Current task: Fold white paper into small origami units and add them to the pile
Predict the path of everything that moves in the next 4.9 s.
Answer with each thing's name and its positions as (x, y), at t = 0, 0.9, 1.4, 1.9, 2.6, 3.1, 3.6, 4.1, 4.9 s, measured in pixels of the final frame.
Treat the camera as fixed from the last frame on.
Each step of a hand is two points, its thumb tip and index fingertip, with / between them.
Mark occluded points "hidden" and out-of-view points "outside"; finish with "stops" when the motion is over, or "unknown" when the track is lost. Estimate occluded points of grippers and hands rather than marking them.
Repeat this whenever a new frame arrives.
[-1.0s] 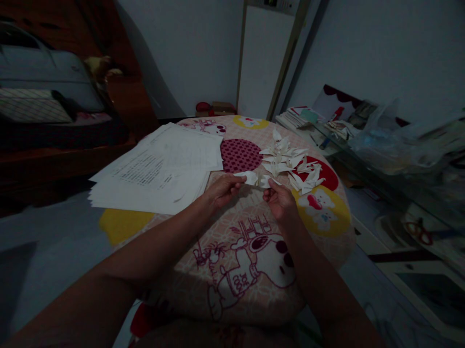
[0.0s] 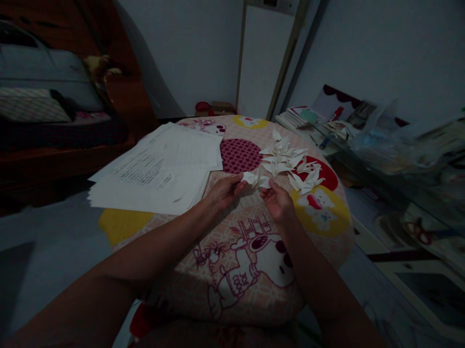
right hand: (267, 180)/(270, 182) (267, 179)/(271, 181) (270, 177)/(275, 180) (268, 179)/(273, 180) (260, 179)/(262, 185) (259, 182)/(263, 187) (263, 183)/(263, 190) (260, 183)/(261, 191) (256, 185)/(253, 186)

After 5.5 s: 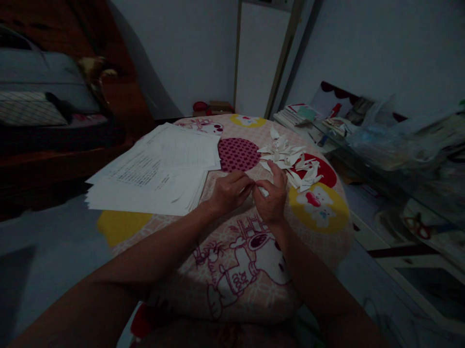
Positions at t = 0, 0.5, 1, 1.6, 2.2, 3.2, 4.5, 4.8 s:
white origami paper crane: (259, 189) (259, 189) (258, 190) (256, 195) (259, 192) (254, 181) (260, 181) (259, 179)
left hand: (253, 186)/(254, 188) (255, 181)/(252, 188) (256, 181)/(250, 187) (252, 183)/(249, 188) (250, 174)/(247, 179) (244, 181)/(246, 172) (253, 176)/(247, 183) (247, 173)/(244, 180)
right hand: (255, 184)/(252, 188) (258, 182)/(253, 186) (258, 184)/(253, 188) (260, 185)/(253, 189) (265, 182)/(258, 185) (268, 174)/(269, 175) (265, 175)/(268, 182) (264, 176)/(267, 183)

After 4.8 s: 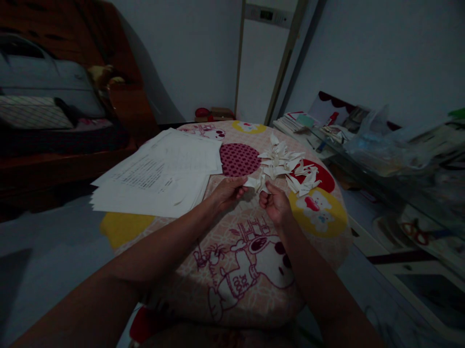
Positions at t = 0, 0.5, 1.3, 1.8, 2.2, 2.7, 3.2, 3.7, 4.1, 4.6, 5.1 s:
left hand: (248, 178)/(245, 185) (238, 179)/(239, 184) (235, 183)/(243, 176) (240, 186)/(249, 179) (246, 189)/(251, 188) (251, 192)/(257, 187) (250, 189)/(253, 190) (251, 190)/(256, 186) (251, 191)/(254, 186) stops
right hand: (264, 181)/(267, 187) (264, 181)/(264, 189) (271, 186)/(272, 191) (268, 178)/(268, 187) (267, 190)/(266, 187) (266, 191)/(262, 188) (261, 197)/(263, 195) stops

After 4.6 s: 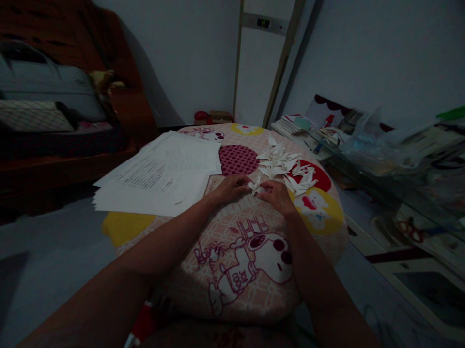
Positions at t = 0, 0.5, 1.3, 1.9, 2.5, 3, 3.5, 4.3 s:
left hand: (251, 190)/(251, 187) (250, 191)/(251, 188) (241, 182)/(245, 179) (250, 183)/(250, 185) (252, 183)/(248, 187) (250, 186)/(249, 185) (250, 187)/(243, 187) (255, 187)/(243, 193)
right hand: (258, 196)/(258, 188) (259, 197)/(258, 190) (270, 191)/(266, 184) (264, 188)/(264, 180) (260, 184)/(263, 192) (257, 188)/(258, 189) (259, 185)/(260, 186) (259, 188)/(259, 195)

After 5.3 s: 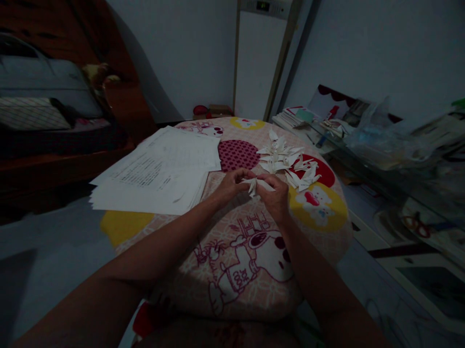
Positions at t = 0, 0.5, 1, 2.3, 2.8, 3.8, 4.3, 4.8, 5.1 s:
white origami paper crane: (254, 186) (255, 187) (262, 183) (268, 182) (268, 181) (264, 182) (261, 184) (263, 180) (256, 181)
left hand: (253, 188)/(254, 179) (252, 185)/(253, 180) (266, 196)/(262, 185) (253, 185)/(256, 179) (253, 185)/(257, 178) (262, 192)/(261, 187) (260, 192)/(262, 188) (261, 186)/(258, 187) (254, 180)/(252, 181)
right hand: (257, 184)/(257, 187) (257, 184)/(257, 180) (265, 183)/(264, 182) (271, 180)/(272, 177) (270, 182)/(273, 179) (265, 182)/(266, 180) (264, 183)/(264, 182) (264, 180)/(265, 181) (263, 179)/(261, 178)

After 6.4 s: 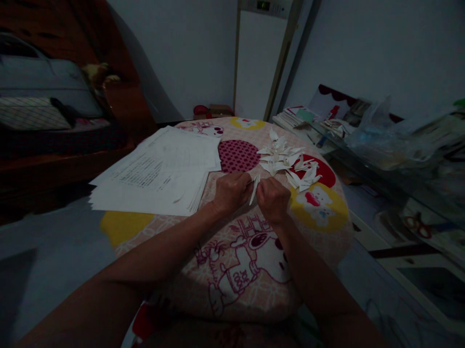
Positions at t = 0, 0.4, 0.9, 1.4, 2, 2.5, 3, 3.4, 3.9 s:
white origami paper crane: (255, 188) (254, 188) (254, 188) (254, 188) (254, 187) (257, 186) (260, 175) stops
left hand: (249, 182)/(247, 187) (248, 183)/(246, 187) (247, 182)/(247, 185) (246, 184)/(247, 186) (250, 183)/(246, 188) (254, 179)/(248, 189) (255, 178)/(251, 182) (251, 175)/(247, 180) (250, 179)/(244, 177)
right hand: (261, 183)/(259, 191) (262, 183)/(259, 190) (260, 183)/(257, 192) (262, 184)/(259, 193) (258, 184)/(257, 189) (263, 182)/(264, 190) (264, 173)/(266, 183) (265, 172)/(270, 187) (268, 175)/(274, 185)

